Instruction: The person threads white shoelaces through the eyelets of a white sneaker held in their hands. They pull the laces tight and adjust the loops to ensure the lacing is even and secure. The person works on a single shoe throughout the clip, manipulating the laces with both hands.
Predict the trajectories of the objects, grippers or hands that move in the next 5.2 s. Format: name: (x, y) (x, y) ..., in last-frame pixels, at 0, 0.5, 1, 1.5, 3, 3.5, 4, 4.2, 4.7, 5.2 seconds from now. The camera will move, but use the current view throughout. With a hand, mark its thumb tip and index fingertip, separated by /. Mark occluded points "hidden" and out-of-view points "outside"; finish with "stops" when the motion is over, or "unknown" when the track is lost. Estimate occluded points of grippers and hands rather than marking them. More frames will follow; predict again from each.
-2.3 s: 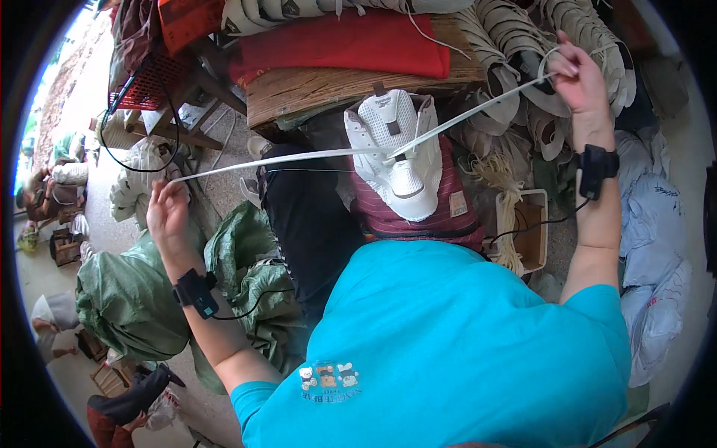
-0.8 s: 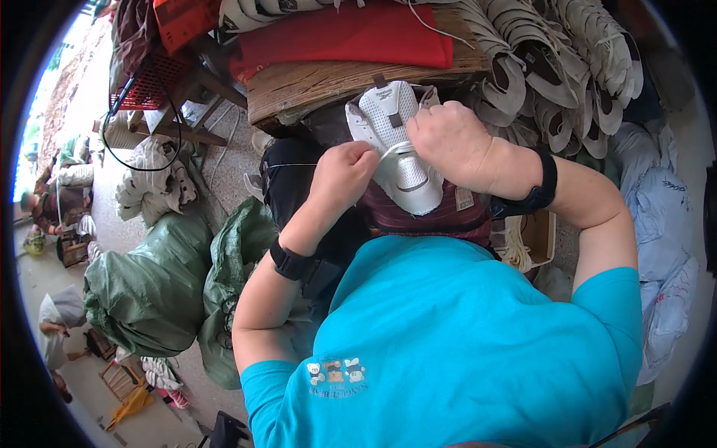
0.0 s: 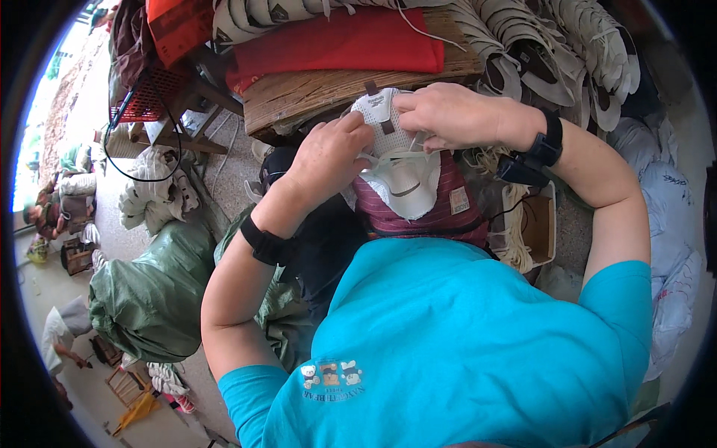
white shoelace: (398, 157) (396, 156) (380, 149) (390, 144) (388, 147) (390, 141) (390, 143) (392, 145) stops
left hand: (362, 164)/(362, 146) (372, 147)/(363, 150) (376, 85)/(376, 87) (376, 118)/(384, 125) (381, 161)/(373, 148) (372, 157)/(357, 165) (359, 149)/(349, 142) (358, 147)/(347, 143) (359, 147)/(352, 145) (364, 153)/(357, 151)
right hand: (430, 142)/(418, 129) (403, 138)/(414, 136) (396, 134)/(395, 138) (387, 68)/(367, 86) (401, 134)/(403, 129) (450, 83)/(441, 80) (436, 170)/(432, 156) (441, 176)/(438, 168) (435, 134)/(447, 128) (434, 153)/(442, 163)

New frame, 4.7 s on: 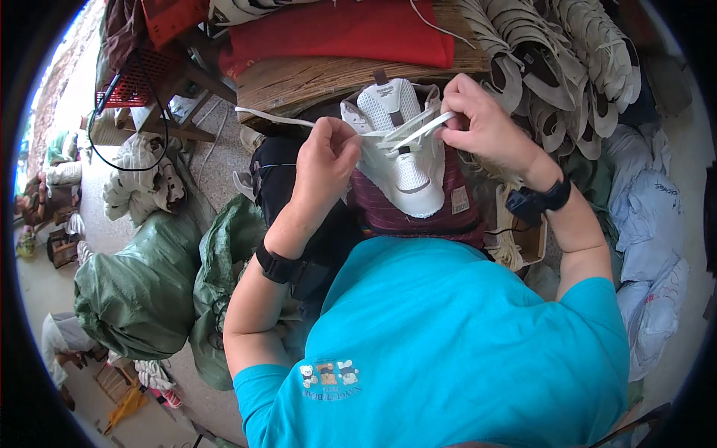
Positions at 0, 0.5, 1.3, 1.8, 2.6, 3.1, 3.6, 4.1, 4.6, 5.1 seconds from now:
left hand: (358, 140)/(351, 137) (364, 146)/(357, 144) (266, 138)/(261, 140) (271, 154)/(264, 160) (202, 178)/(209, 176) (182, 164)/(178, 153) (354, 140)/(355, 144) (367, 142)/(357, 142) (342, 147)/(348, 131) (367, 132)/(356, 134)
right hand: (441, 130)/(454, 125) (441, 151)/(447, 161) (418, 125)/(418, 110) (404, 136)/(400, 124) (500, 97)/(490, 98) (533, 95)/(525, 87) (430, 123)/(430, 114) (431, 132)/(418, 112) (422, 120)/(414, 112) (409, 117)/(417, 117)

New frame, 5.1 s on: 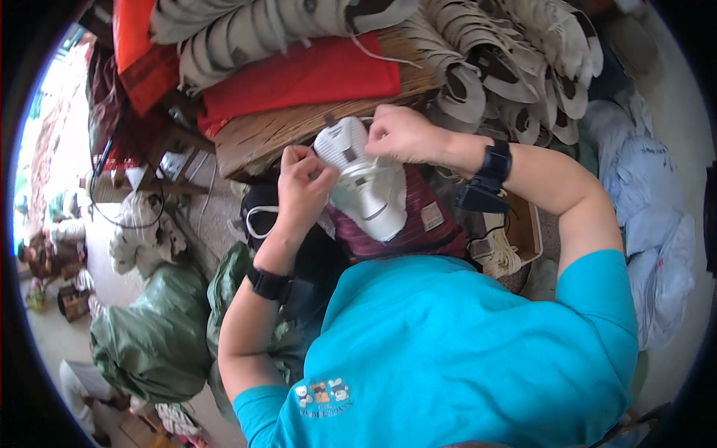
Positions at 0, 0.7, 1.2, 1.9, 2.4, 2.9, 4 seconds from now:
white shoelace: (360, 169) (357, 173) (360, 174) (357, 177) (347, 177) (358, 171) (359, 171)
left hand: (333, 170)/(325, 174) (334, 166)/(335, 164) (343, 166)/(343, 160) (334, 167)/(324, 163) (310, 166)/(318, 158) (338, 163)/(335, 161) (331, 174)/(326, 168)
right hand: (368, 149)/(377, 147) (369, 143)/(363, 137) (367, 148)/(364, 140) (350, 150)/(343, 141) (258, 122)/(246, 117) (284, 101)/(277, 92) (383, 125)/(385, 119)

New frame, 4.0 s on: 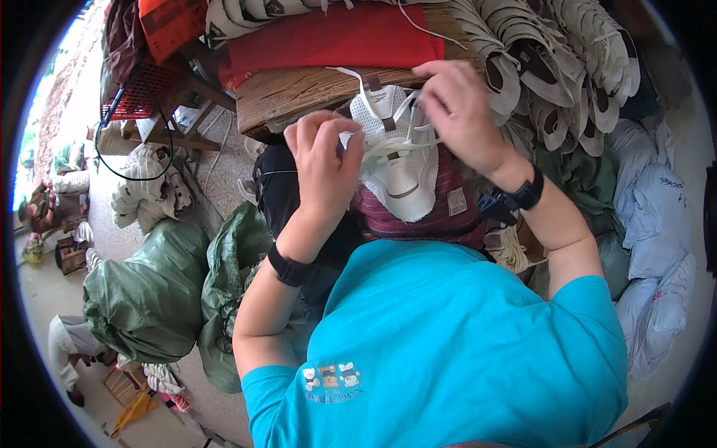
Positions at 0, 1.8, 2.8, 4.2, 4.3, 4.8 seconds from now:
left hand: (362, 140)/(358, 134) (356, 131)/(356, 122) (205, 159)/(209, 144) (240, 160)/(242, 173) (205, 170)/(203, 198) (179, 175)/(181, 169)
right hand: (425, 99)/(430, 93) (415, 142)/(417, 134) (426, 123)/(425, 116) (406, 134)/(407, 129) (404, 131)/(409, 129) (425, 114)/(423, 118)

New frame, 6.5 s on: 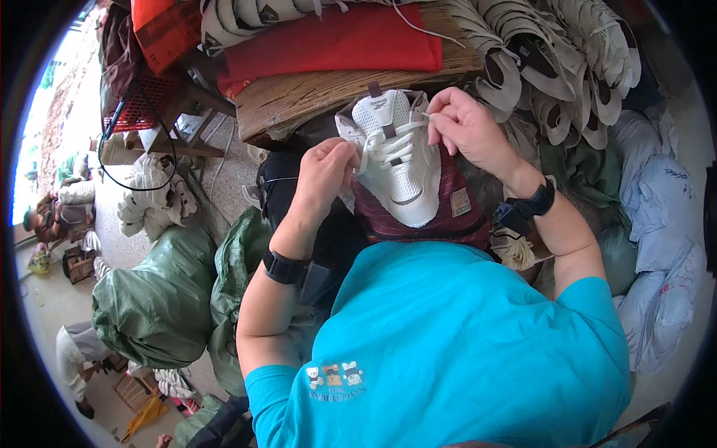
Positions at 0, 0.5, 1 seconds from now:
left hand: (353, 144)/(358, 164) (350, 137)/(342, 121) (361, 139)/(351, 138)
right hand: (434, 116)/(431, 113) (423, 119)/(422, 112) (414, 124)/(410, 109)

